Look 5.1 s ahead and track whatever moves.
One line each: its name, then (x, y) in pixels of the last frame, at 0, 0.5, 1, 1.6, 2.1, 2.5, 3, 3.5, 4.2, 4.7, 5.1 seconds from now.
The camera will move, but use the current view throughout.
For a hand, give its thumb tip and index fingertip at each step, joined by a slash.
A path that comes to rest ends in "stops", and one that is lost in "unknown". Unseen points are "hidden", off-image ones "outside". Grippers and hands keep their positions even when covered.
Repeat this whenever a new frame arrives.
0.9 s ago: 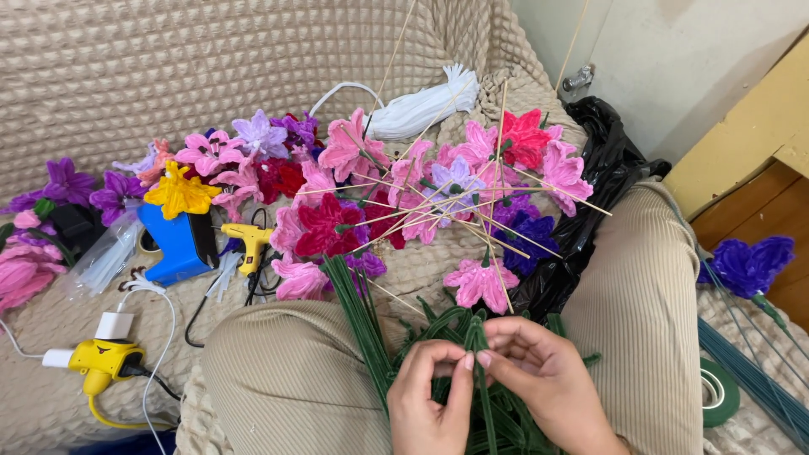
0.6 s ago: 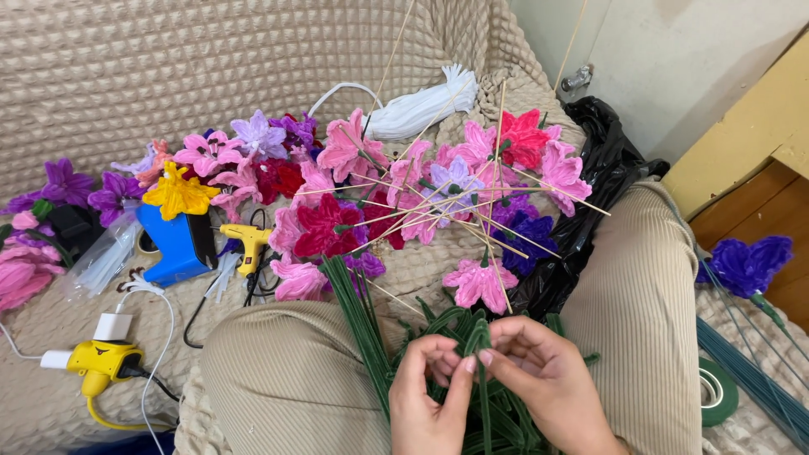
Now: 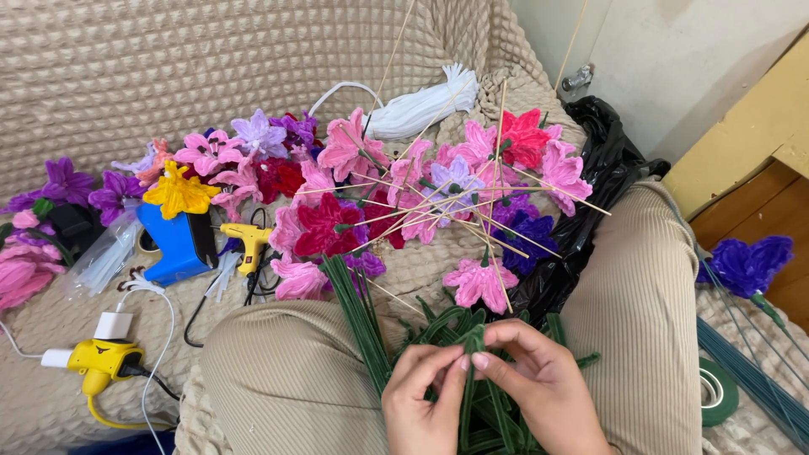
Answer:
green pipe cleaners twisted together: (471, 359) (462, 342) (459, 354) (482, 367) (476, 376) (454, 381) (453, 385) (454, 391) (462, 366) (456, 410) (453, 405)
left hand: (465, 359)/(464, 348) (466, 364)/(471, 341) (469, 372)/(442, 357) (425, 392)/(423, 375) (391, 385)/(388, 388) (359, 372)/(363, 392) (372, 378)/(366, 394) (352, 372)/(359, 401) (427, 418)/(429, 409) (518, 429)/(508, 411) (470, 427)/(504, 415)
right hand: (478, 363)/(482, 344) (476, 364)/(480, 350) (486, 359)/(488, 353) (539, 356)/(537, 360) (553, 366)/(560, 382) (520, 398)/(504, 390) (514, 389)/(502, 394) (521, 392)/(532, 417) (519, 375)/(525, 398) (517, 417)/(526, 431) (521, 427)/(522, 441)

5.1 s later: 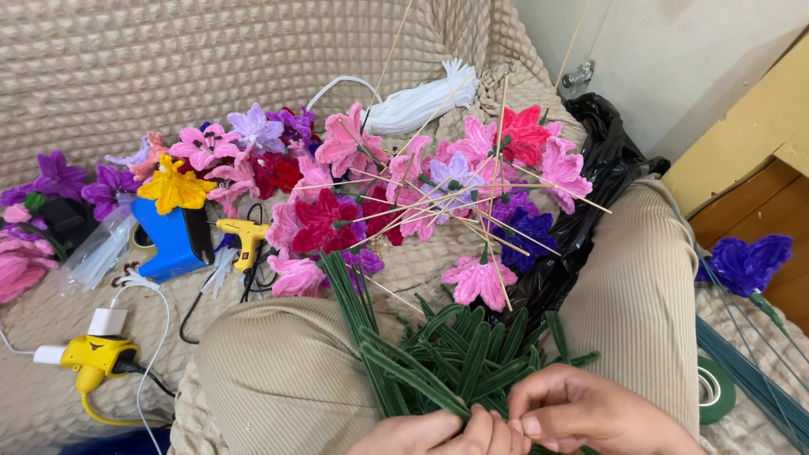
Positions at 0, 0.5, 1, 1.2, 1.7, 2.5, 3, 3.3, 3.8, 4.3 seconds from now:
green pipe cleaners twisted together: (453, 403) (445, 402) (502, 392) (511, 390) (509, 388) (506, 383) (508, 381) (507, 375) (495, 368) (482, 370)
left hand: (469, 425)/(504, 414) (506, 414)/(496, 401) (499, 391)/(501, 393) (499, 390)/(499, 394) (501, 396)/(495, 394) (492, 390)/(491, 391) (503, 393)/(502, 390) (505, 388)/(511, 392) (507, 387)/(492, 346) (488, 371)/(479, 377)
right hand: (521, 426)/(521, 439) (518, 412)/(510, 410) (536, 425)/(507, 372) (537, 393)/(532, 382) (518, 403)/(513, 381) (511, 385)/(516, 366) (516, 380)/(509, 380) (515, 376)/(508, 377) (500, 368)/(504, 373) (498, 370)/(489, 331)

